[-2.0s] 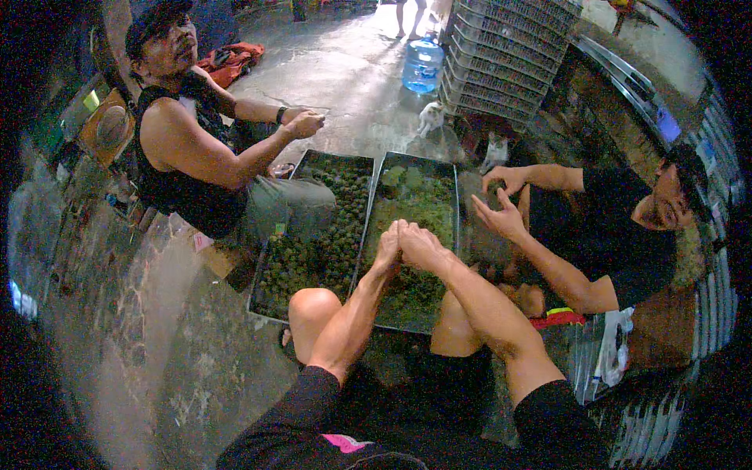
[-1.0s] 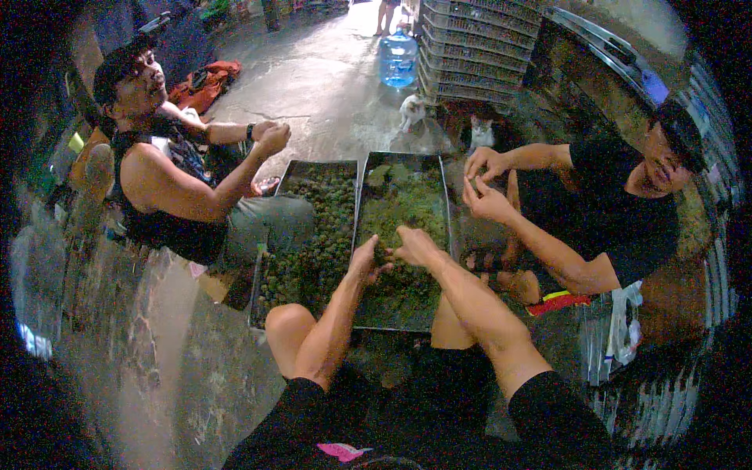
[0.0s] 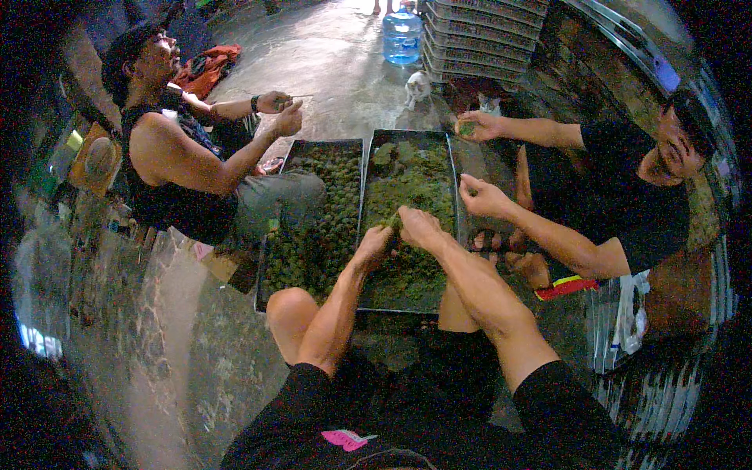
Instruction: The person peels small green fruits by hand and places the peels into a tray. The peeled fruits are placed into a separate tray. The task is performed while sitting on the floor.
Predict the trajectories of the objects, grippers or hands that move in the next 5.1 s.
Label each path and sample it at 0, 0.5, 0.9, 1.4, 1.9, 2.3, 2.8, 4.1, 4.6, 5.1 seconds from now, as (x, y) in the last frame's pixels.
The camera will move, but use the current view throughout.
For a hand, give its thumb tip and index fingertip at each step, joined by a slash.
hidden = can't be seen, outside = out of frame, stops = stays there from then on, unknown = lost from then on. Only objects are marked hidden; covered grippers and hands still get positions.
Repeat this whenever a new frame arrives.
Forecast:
small green fruit: (395, 222) (387, 232) (387, 234) (383, 227) (384, 221) (384, 228) (385, 227) (382, 221) (379, 219) (385, 224)
left hand: (391, 228)/(391, 236) (386, 228)/(385, 236) (384, 218)/(386, 229) (382, 219)/(390, 220) (380, 217)/(380, 230) (376, 209)/(386, 213) (377, 208)/(382, 221) (381, 202)/(385, 204) (371, 200)/(382, 207) (373, 204)/(396, 214)
right hand: (403, 228)/(404, 221) (399, 231)/(406, 227) (398, 222)/(409, 221) (393, 206)/(403, 214) (393, 214)/(404, 217) (396, 208)/(398, 207) (393, 221)/(397, 218) (405, 189)/(402, 199) (403, 188)/(402, 191) (394, 214)/(390, 204)

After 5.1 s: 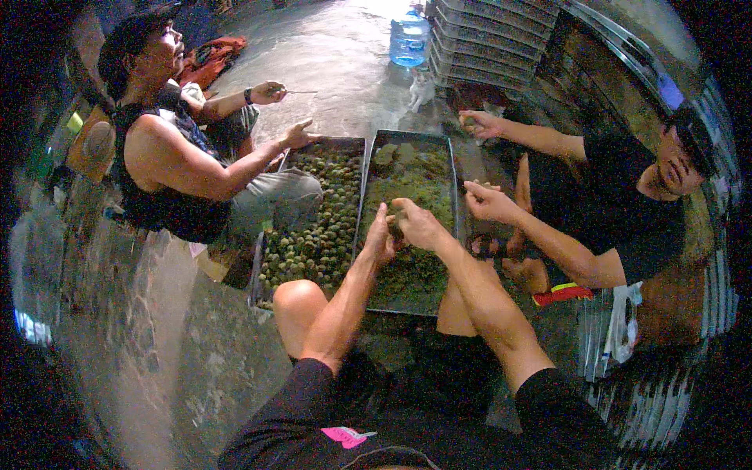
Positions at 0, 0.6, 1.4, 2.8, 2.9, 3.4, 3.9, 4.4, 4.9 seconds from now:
small green fruit: (392, 223) (378, 218) (376, 216) hidden hidden hidden hidden hidden hidden
small green fruit: hidden hidden hidden hidden hidden hidden (374, 304) (373, 238) (395, 209)
left hand: (382, 203)/(404, 215) (372, 195)/(389, 199) (368, 194)/(383, 206) (303, 247)/(301, 251) (294, 248)/(287, 248) (284, 269)/(281, 258) (304, 279)/(302, 270) (362, 216)/(374, 239) (391, 195)/(396, 212)
right hand: (403, 214)/(399, 205) (429, 174)/(419, 171) (451, 165)/(440, 180) (354, 274)/(354, 275) (355, 278)/(358, 270) (373, 277)/(373, 273) (381, 304)/(380, 300) (380, 244)/(373, 231) (412, 209)/(412, 205)

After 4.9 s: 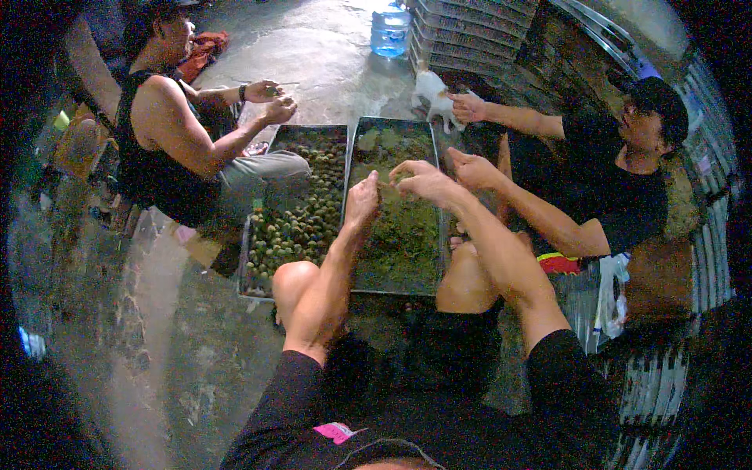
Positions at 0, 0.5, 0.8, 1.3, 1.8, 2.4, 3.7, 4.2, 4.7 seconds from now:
small green fruit: (382, 186) (371, 208) (383, 194) (382, 198) (378, 199) (376, 210) (378, 199) (383, 192) (379, 201)
left hand: (377, 172)/(382, 190) (370, 187)/(375, 203) (384, 188)/(376, 204) (383, 186)/(384, 194) (375, 181)/(376, 201) (377, 192)/(380, 203) (380, 183)/(384, 184) (374, 171)/(385, 177) (370, 176)/(384, 190)
right hand: (398, 184)/(398, 181) (387, 192)/(398, 188) (387, 191)/(400, 187) (394, 190)/(392, 177) (393, 189)/(401, 187) (406, 201)/(408, 198) (400, 179)/(401, 183) (417, 160)/(415, 165) (402, 174)/(403, 167)

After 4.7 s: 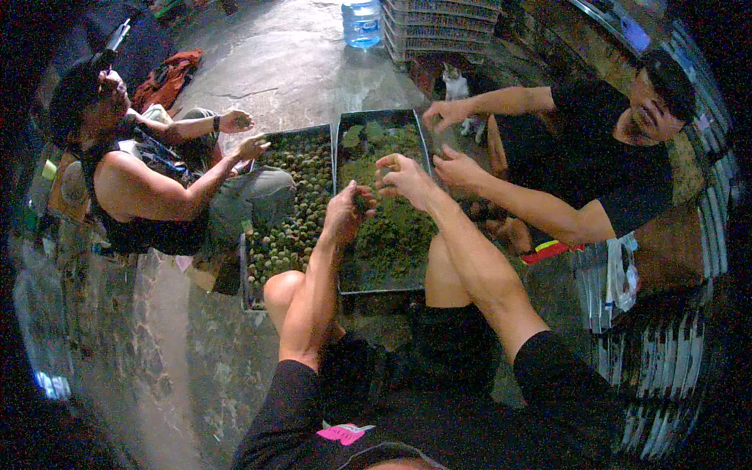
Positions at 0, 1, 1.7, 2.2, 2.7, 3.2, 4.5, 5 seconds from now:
left hand: (348, 179)/(365, 191) (349, 172)/(361, 183) (346, 180)/(360, 187) (289, 234)/(298, 244) (284, 262)/(272, 250) (287, 264)/(276, 251) (330, 232)/(320, 235) (368, 184)/(372, 201)
right hand: (379, 173)/(381, 165) (401, 144)/(400, 161) (393, 151)/(388, 163) (338, 247)/(339, 250) (373, 253)/(373, 241) (378, 270)/(374, 263) (371, 229)/(371, 228) (381, 210)/(379, 204)

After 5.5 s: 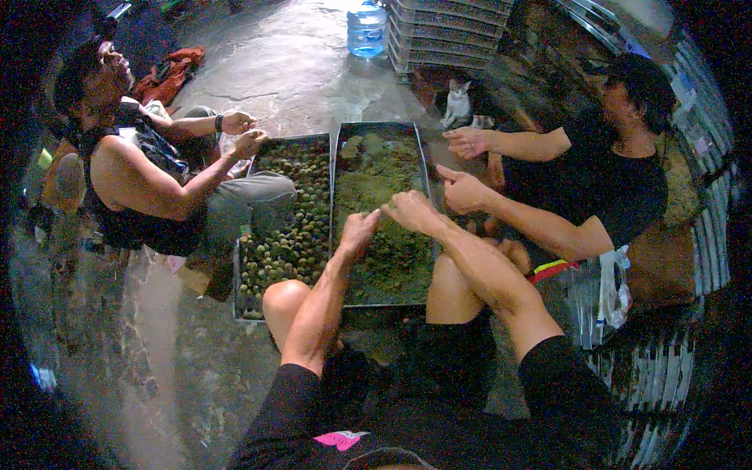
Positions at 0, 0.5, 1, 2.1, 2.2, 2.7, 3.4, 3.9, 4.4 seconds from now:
small green fruit: (381, 214) (387, 221) (394, 220) (386, 216) (385, 210) (374, 211) (369, 205) (365, 187) (378, 210)
left hand: (379, 207)/(375, 222) (386, 215)/(383, 226) (394, 214)/(391, 223) (381, 200)/(383, 213) (380, 197)/(380, 212) (371, 191)/(388, 202) (362, 177)/(370, 194) (358, 162)/(370, 175) (373, 190)/(381, 202)
right hand: (387, 208)/(400, 205) (394, 214)/(399, 209) (402, 206)/(405, 204) (395, 205)/(402, 207) (394, 201)/(399, 203) (390, 209)/(378, 186) (409, 143)/(406, 158) (398, 184)/(398, 176) (385, 270)/(378, 260)

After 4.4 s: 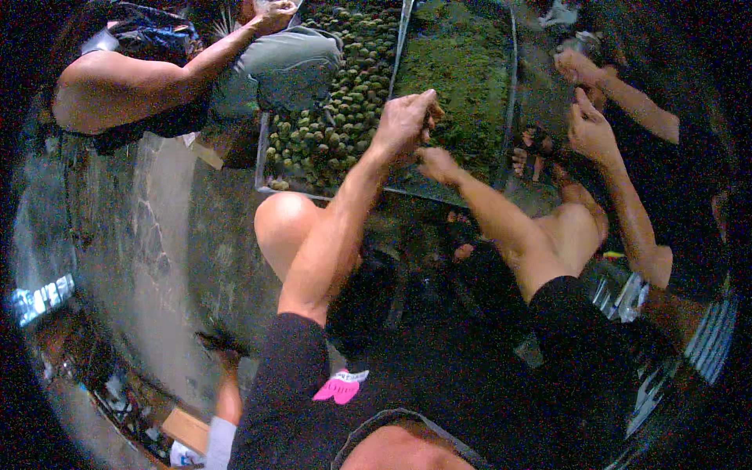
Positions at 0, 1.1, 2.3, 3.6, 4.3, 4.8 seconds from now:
left hand: (431, 95)/(437, 111) (445, 92)/(444, 121) (411, 110)/(418, 123) (353, 175)/(366, 180) (299, 143)/(305, 129) (316, 155)/(322, 135)
right hand: (420, 171)/(417, 157) (458, 142)/(462, 153) (435, 133)/(424, 134) (414, 185)/(414, 180) (435, 165)/(439, 160) (435, 159)/(433, 146)

